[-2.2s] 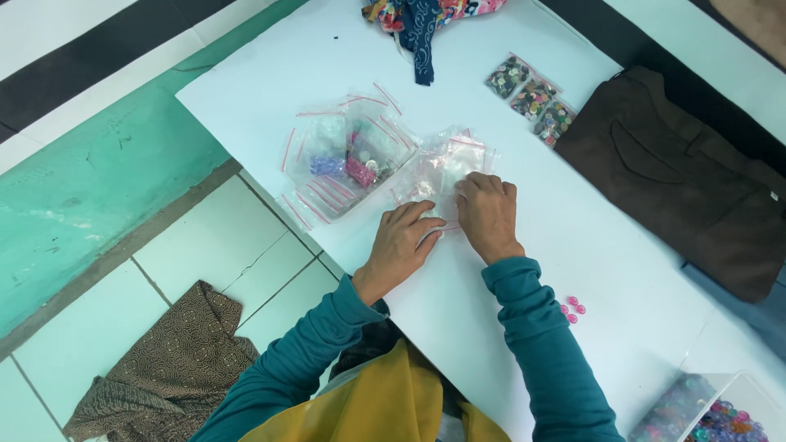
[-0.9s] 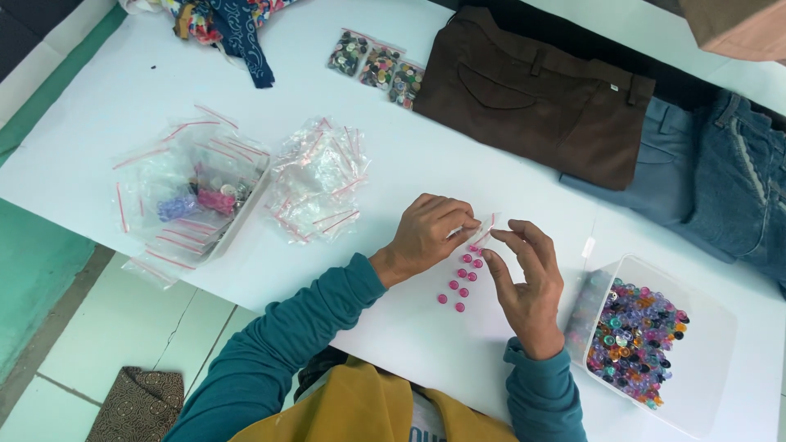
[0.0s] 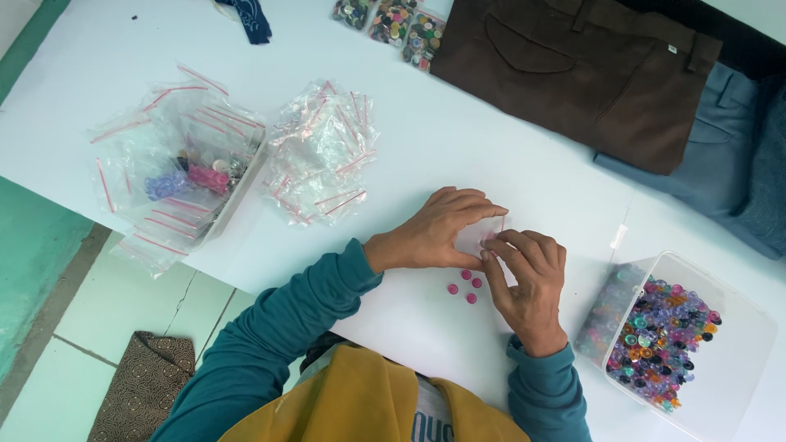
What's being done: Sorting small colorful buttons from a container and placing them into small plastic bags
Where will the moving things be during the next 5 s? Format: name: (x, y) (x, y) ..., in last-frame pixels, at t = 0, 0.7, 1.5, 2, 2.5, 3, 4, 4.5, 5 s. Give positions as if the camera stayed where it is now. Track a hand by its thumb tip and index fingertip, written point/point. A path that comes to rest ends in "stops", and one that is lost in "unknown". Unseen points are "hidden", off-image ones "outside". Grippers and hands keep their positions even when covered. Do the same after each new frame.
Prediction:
small clear zip bag with red seal: (484, 236) (467, 213) (471, 223) (475, 230) (469, 215) (473, 220) (474, 232) (471, 216) (473, 225)
pink button: (490, 236) (490, 236) (506, 232) (508, 234) hidden hidden hidden hidden hidden
pink button: (501, 242) (501, 242) (521, 241) hidden hidden hidden hidden hidden hidden
pink button: (476, 260) (476, 260) (476, 260) (476, 260) (476, 260) (476, 260) (476, 260) (476, 260) (507, 241)
left hand: (486, 267)/(503, 211) (475, 237)/(481, 197) (478, 244)/(486, 205) (481, 254)/(490, 214) (477, 238)/(483, 197) (478, 244)/(485, 202) (481, 255)/(489, 216) (478, 237)/(482, 198) (480, 246)/(487, 207)
right hand: (485, 251)/(485, 245) (516, 240)/(518, 227) (506, 235)/(510, 222) (505, 236)/(508, 222) (491, 248)/(499, 233) (489, 245)/(495, 236) (504, 240)/(508, 223) (477, 264)/(477, 247) (505, 246)/(506, 233)

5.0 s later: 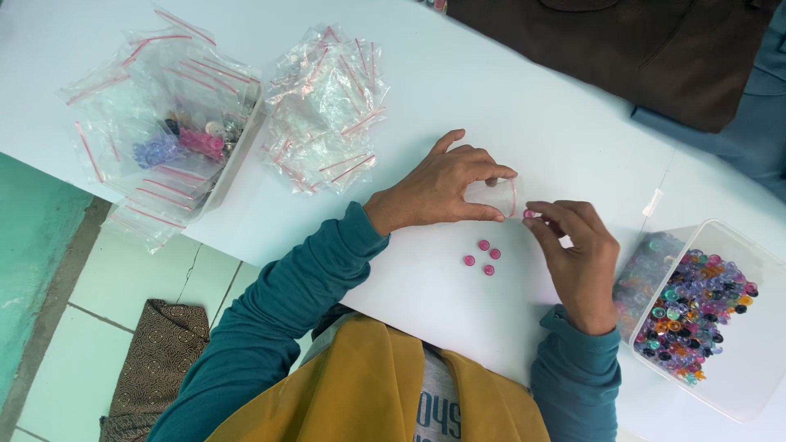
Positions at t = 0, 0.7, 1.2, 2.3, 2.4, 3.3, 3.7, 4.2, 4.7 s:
small clear zip bag with red seal: (494, 196) (495, 205) (490, 177) (501, 210) (500, 210) (493, 181) (497, 191) (506, 216) (507, 219)
pink button: (518, 229) (538, 216) hidden hidden hidden hidden hidden hidden hidden
pink button: (484, 244) (484, 244) (484, 244) (534, 223) (527, 222) hidden hidden hidden hidden
pink button: (495, 253) (495, 253) (494, 253) (545, 230) (542, 230) hidden hidden hidden hidden
pink button: (469, 260) (469, 260) (469, 260) (469, 260) (469, 260) (469, 260) (491, 261) hidden hidden
pink button: (489, 270) (489, 270) (489, 270) (489, 270) (489, 270) (489, 269) (527, 249) (587, 215) (672, 167)
left hand: (501, 220)/(509, 176) (502, 228)/(513, 185) (496, 203)/(503, 157) (502, 233)/(515, 190) (502, 233)/(516, 190) (498, 206)/(508, 160) (501, 216)/(512, 170) (508, 238)/(525, 200) (508, 240)/(525, 201)
right hand: (529, 220)/(532, 206) (534, 216)/(538, 198) (497, 251)/(497, 232) (535, 230)/(540, 214) (533, 230)/(537, 213) (479, 276)/(475, 250) (486, 270)/(481, 256) (542, 239)/(547, 225) (580, 226)/(576, 214)

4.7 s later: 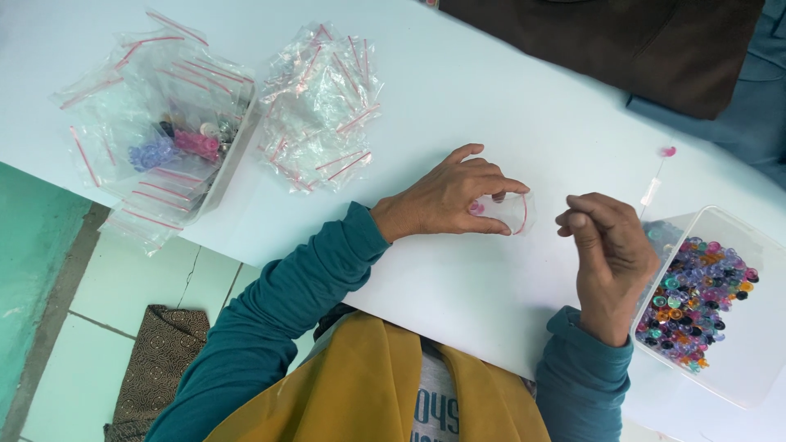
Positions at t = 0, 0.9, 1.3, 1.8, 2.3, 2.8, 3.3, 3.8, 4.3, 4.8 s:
small clear zip bag with red seal: (505, 211) (511, 202) (507, 195) (503, 187) (512, 168) (538, 160) (536, 155) (520, 165) (536, 165) (541, 156)
pink button: (668, 152) hidden hidden (536, 189) hidden hidden hidden hidden hidden hidden
left hand: (506, 232)/(523, 192) (512, 225)/(529, 178) (510, 217)/(525, 172) (510, 212)/(520, 161) (511, 186)/(498, 157) (511, 185)/(519, 152) (513, 181)/(524, 151) (515, 177)/(509, 171) (519, 173)/(515, 175) (515, 172)/(512, 170)
right hand: (577, 214)/(573, 203) (721, 156)/outside (680, 186)/(678, 151) (546, 189)/(555, 171) (480, 200)/(539, 152) (512, 188)/(565, 138) (530, 179)/(544, 154) (529, 179)/(526, 176) (514, 183)/(516, 181) (530, 178)/(526, 180)

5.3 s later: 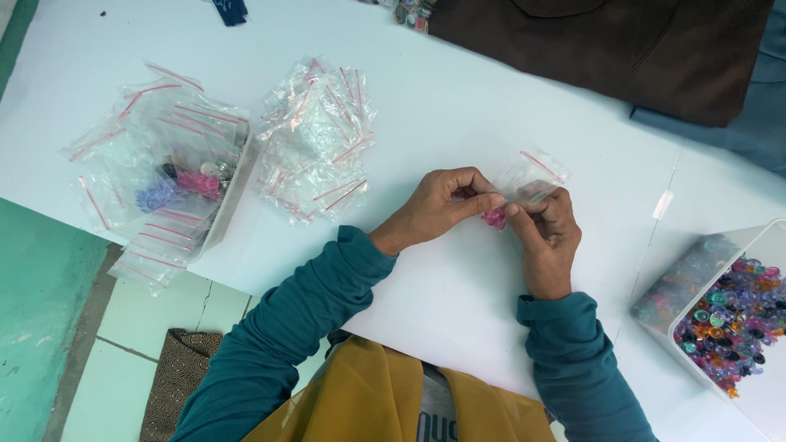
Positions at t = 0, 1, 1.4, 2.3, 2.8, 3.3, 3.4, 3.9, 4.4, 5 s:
small clear zip bag with red seal: (523, 187) (528, 187) (518, 196) (520, 205) (509, 204) (509, 197) (509, 199) (508, 196) (513, 205) (511, 212)
left hand: (500, 202)/(499, 202) (506, 202)/(505, 200) (506, 205)/(501, 204) (511, 219)/(499, 221) (503, 205)/(500, 199) (499, 200)/(497, 195) (500, 199)/(497, 197) (500, 197)/(499, 196) (501, 201)/(504, 196) (499, 206)/(500, 200)
right hand: (511, 207)/(514, 216) (511, 204)/(511, 215) (523, 200)/(519, 208) (531, 199)/(531, 209) (518, 204)/(519, 212) (495, 210)/(500, 208) (492, 210)/(499, 209) (525, 202)/(525, 206) (544, 205)/(541, 202) (537, 209)/(534, 204)

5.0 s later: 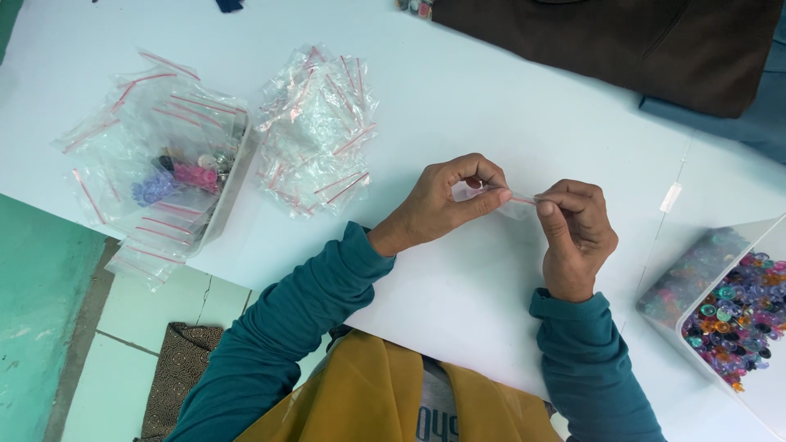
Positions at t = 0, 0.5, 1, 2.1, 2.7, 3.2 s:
small clear zip bag with red seal: (517, 205) (510, 206) (514, 202) (329, 271) (106, 221) (142, 218)
left hand: (504, 199)/(505, 192) (503, 195)/(505, 187) (501, 214)/(500, 206) (337, 262)/(340, 253) (137, 218)/(115, 202) (294, 214)/(295, 202)
right hand: (542, 202)/(539, 197) (472, 214)/(478, 211) (477, 213)/(477, 212) (395, 227)/(393, 220) (163, 172)/(163, 144) (424, 228)/(422, 201)

